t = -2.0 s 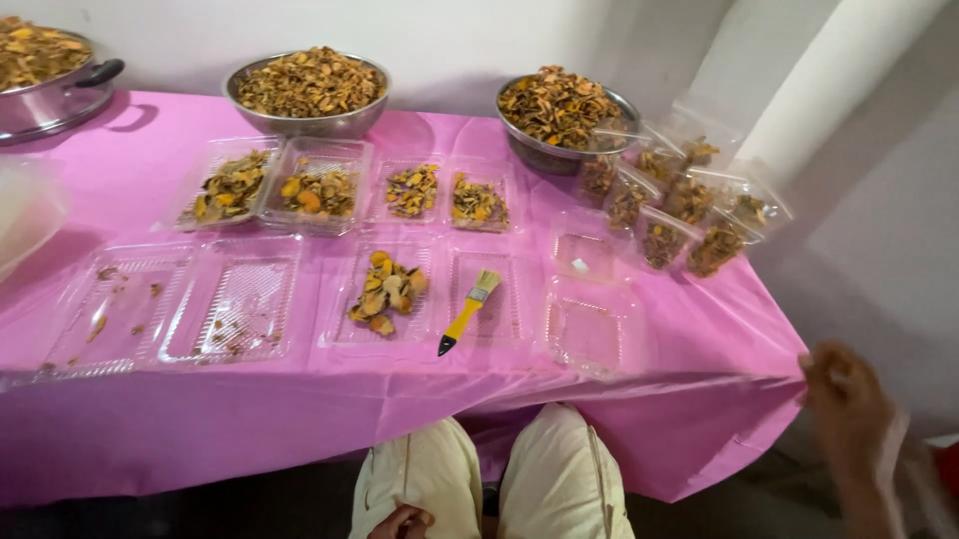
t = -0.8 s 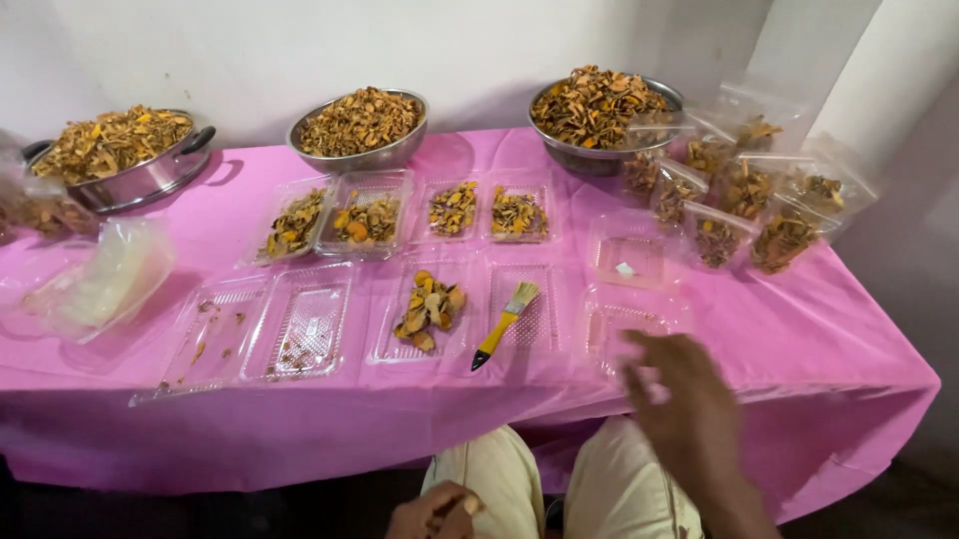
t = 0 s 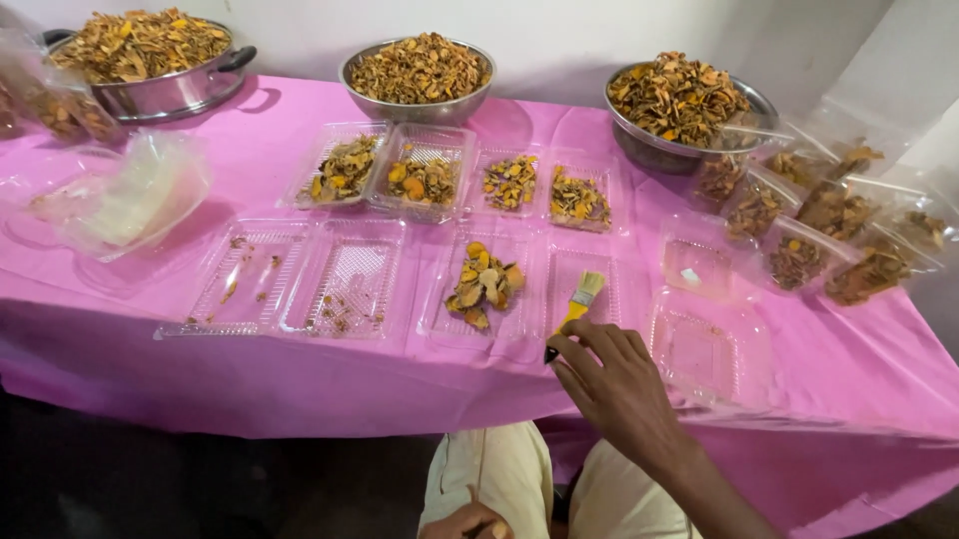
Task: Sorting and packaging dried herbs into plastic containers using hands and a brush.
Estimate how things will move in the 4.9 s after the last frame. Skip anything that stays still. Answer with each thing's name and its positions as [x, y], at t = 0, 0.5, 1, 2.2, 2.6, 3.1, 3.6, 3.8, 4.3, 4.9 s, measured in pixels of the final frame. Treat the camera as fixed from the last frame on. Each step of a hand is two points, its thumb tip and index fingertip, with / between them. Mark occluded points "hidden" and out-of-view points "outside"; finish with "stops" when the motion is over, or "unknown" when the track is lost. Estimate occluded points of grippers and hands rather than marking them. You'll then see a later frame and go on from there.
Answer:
yellow-handled brush: [574, 314] [568, 310] [565, 314] [571, 298] [571, 298] [571, 298] [571, 298] [574, 305] [612, 305] [726, 318]
left hand: [500, 512]/[505, 537] [489, 513]/[507, 518] [474, 478]/[487, 487] [451, 376]/[464, 372] [446, 374]/[456, 380] [432, 346]/[436, 345] [474, 320]/[479, 313] [515, 293]/[524, 271] [495, 298]/[516, 275] [552, 373]/[555, 358]

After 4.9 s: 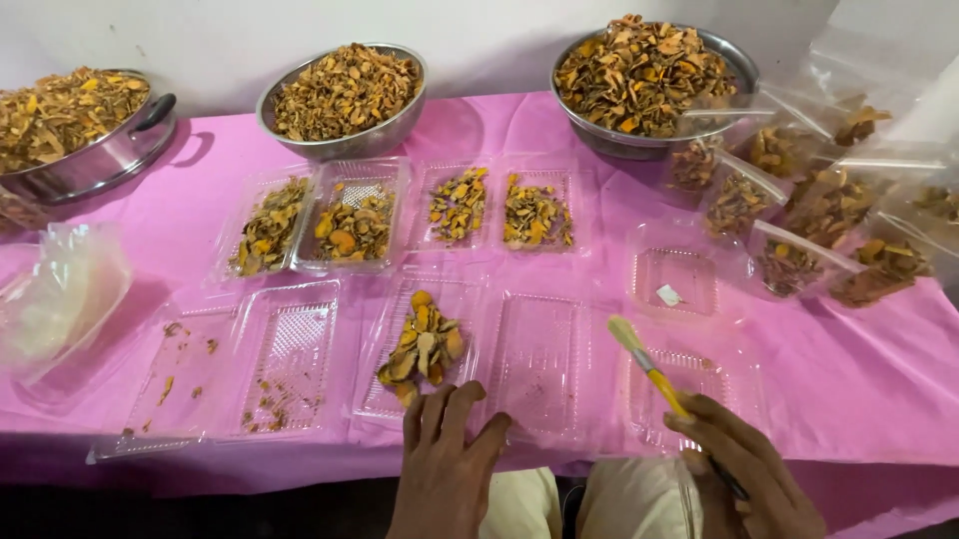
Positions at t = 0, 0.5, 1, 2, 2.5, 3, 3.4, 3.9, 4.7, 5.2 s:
yellow-handled brush: [671, 398] [728, 394] [731, 360] [751, 389] [774, 404] [803, 426] [750, 400] [742, 417] [770, 426] [654, 406]
clear rectangular clamshell container with large herb slices: [482, 359] [494, 368] [483, 373] [505, 393] [469, 391] [491, 363] stops
left hand: [504, 440]/[505, 422] [468, 470]/[458, 441] [411, 446]/[409, 428] [400, 373]/[408, 344] [452, 308]/[465, 288] [524, 281]/[549, 271] [530, 357]/[559, 337] [527, 375]/[541, 369] [527, 333]/[534, 322] [526, 340]/[527, 349]
right hand: [693, 449]/[672, 418] [761, 458]/[742, 423] [768, 398]/[751, 378] [779, 416]/[758, 404] [799, 437]/[775, 422] [832, 456]/[807, 427] [769, 428]/[757, 402] [759, 443]/[750, 429] [770, 430]/[765, 413] [677, 443]/[671, 410]

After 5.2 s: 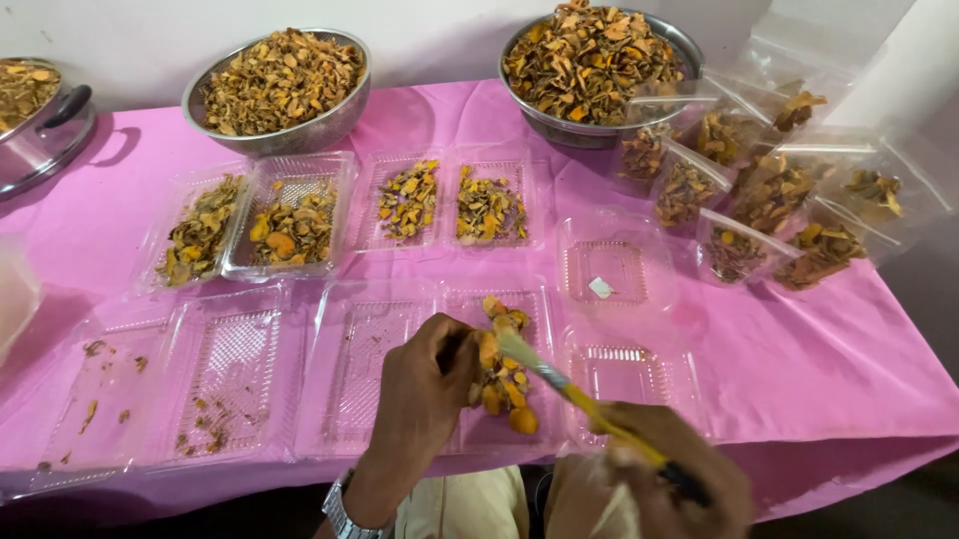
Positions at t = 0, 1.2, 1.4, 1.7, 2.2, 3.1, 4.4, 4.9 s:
yellow-handled brush: [593, 410] [772, 415] [771, 427] [676, 425] [830, 425] [515, 401] [500, 402] [500, 402]
small clear clamshell container with white label: [614, 320] [614, 320] [614, 320] [614, 320] [614, 320] [614, 320] [623, 303] [395, 250]
curved orange dried herb slice: [487, 350] [630, 368] [633, 390] [640, 396] [651, 405] [434, 382] [578, 199] [215, 212]
left hand: [475, 341]/[477, 350] [605, 351]/[605, 349] [541, 344]/[545, 317] [502, 385]/[504, 349] [664, 408]/[632, 370] [423, 373]/[433, 366] [560, 189]/[549, 199] [208, 179]/[225, 199]
right hand: [621, 442]/[617, 408] [821, 414]/[792, 406] [822, 432]/[793, 420] [724, 466]/[695, 442] [908, 479]/[866, 441] [519, 438]/[511, 405] [705, 392]/[701, 367] [498, 283]/[501, 248]

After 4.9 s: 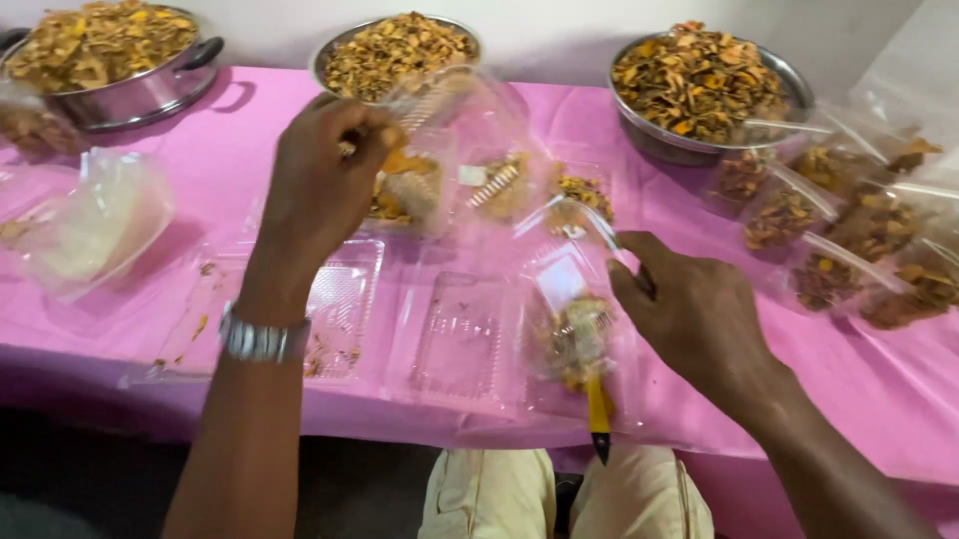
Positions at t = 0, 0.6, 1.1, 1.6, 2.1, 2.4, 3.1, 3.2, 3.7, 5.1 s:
yellow-handled brush: [593, 386] [593, 386] [593, 386] [593, 386] [593, 386] [593, 386] [593, 386] [593, 386] [648, 372] [668, 405]
small clear clamshell container with white label: [524, 225] [380, 211] [428, 313] [570, 224] [703, 332] [716, 342] [702, 311] stops
curved orange dried herb slice: [405, 159] [274, 302] [332, 431] [451, 287] [682, 247] [697, 293] [697, 353] stops
left hand: [403, 129]/[404, 150] [244, 292]/[255, 285] [305, 437]/[320, 429] [429, 284]/[443, 261] [671, 227]/[677, 234] [671, 266]/[684, 276] [624, 283]/[632, 276] [564, 311]/[579, 302] [527, 359]/[554, 340] [561, 317]/[568, 304]
right hand: [620, 270]/[623, 239] [490, 261]/[486, 229] [549, 278]/[557, 290] [688, 252]/[693, 258] [785, 408]/[775, 396] [790, 420]/[790, 404] [729, 435]/[742, 382] [636, 481]/[625, 409] [651, 412]/[664, 397] [699, 427]/[688, 409]

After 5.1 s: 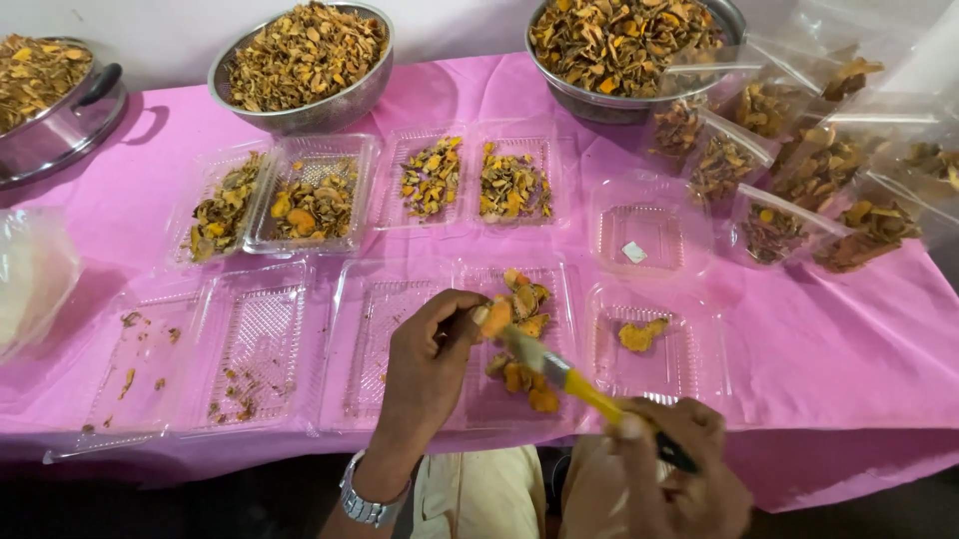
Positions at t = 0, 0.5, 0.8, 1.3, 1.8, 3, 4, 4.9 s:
yellow-handled brush: [596, 400] [786, 365] [817, 385] [674, 395] [589, 393] [704, 404] [767, 381] [709, 393]
rounded orange dried herb slice: [496, 317] [597, 330] [634, 324] stops
small yellow dried herb slice: hidden hidden hidden hidden [503, 318] [674, 350] stops
tan dried herb slice: hidden hidden hidden hidden hidden [532, 294] [595, 316] [654, 389]
left hand: [484, 317]/[492, 302] [588, 325]/[594, 326] [553, 306]/[564, 283] [497, 319]/[506, 309] [496, 322]/[500, 311] [516, 321]/[520, 298] [586, 307]/[597, 311] [524, 311]/[516, 316]
right hand: [626, 422]/[620, 401] [838, 397]/[814, 374] [892, 438]/[873, 413] [701, 416]/[702, 405] [612, 421]/[610, 398] [739, 424]/[723, 407] [822, 400]/[797, 386] [743, 404]/[730, 390]

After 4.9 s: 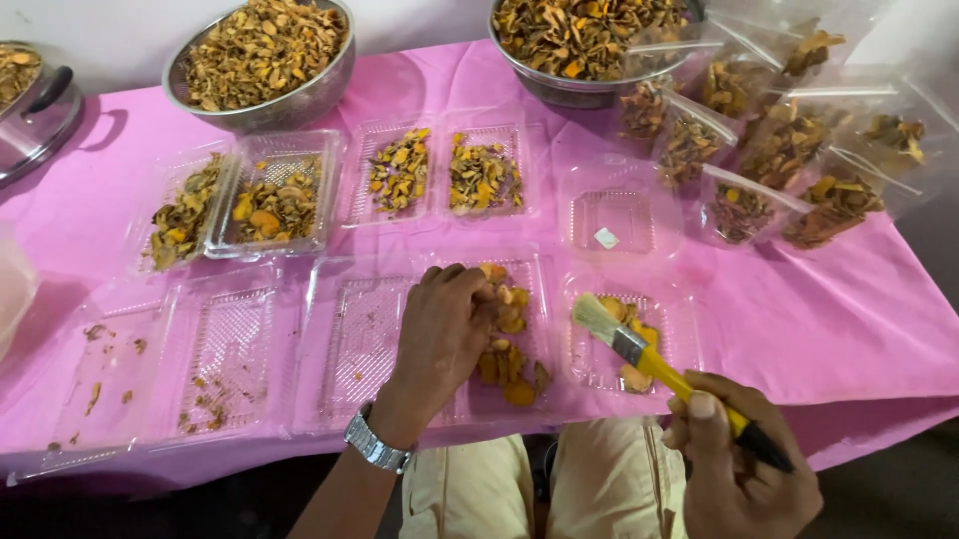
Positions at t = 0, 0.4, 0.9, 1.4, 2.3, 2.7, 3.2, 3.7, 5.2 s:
yellow-handled brush: [674, 382] [604, 359] [602, 367] [615, 367] [769, 374] [661, 370] [565, 366] [614, 366] [682, 372]
pale orange dried herb slice: [487, 296] [480, 301] [488, 321] [480, 321] [632, 377] [632, 377] hidden hidden hidden
round tan dried herb slice: hidden hidden hidden hidden hidden hidden [464, 314] [487, 332] [631, 379]
left hand: [495, 307]/[487, 312] [471, 305]/[475, 308] [478, 330]/[480, 335] [475, 344]/[474, 338] [557, 335]/[565, 319] [506, 318]/[504, 299] [463, 303]/[467, 319] [480, 321]/[486, 332] [504, 305]/[510, 297]
right hand: [706, 391]/[695, 377] [622, 389]/[617, 364] [623, 401]/[611, 376] [628, 397]/[620, 372] [807, 378]/[786, 373] [687, 388]/[681, 367] [595, 398]/[594, 372] [654, 380]/[639, 367] [719, 379]/[709, 368]

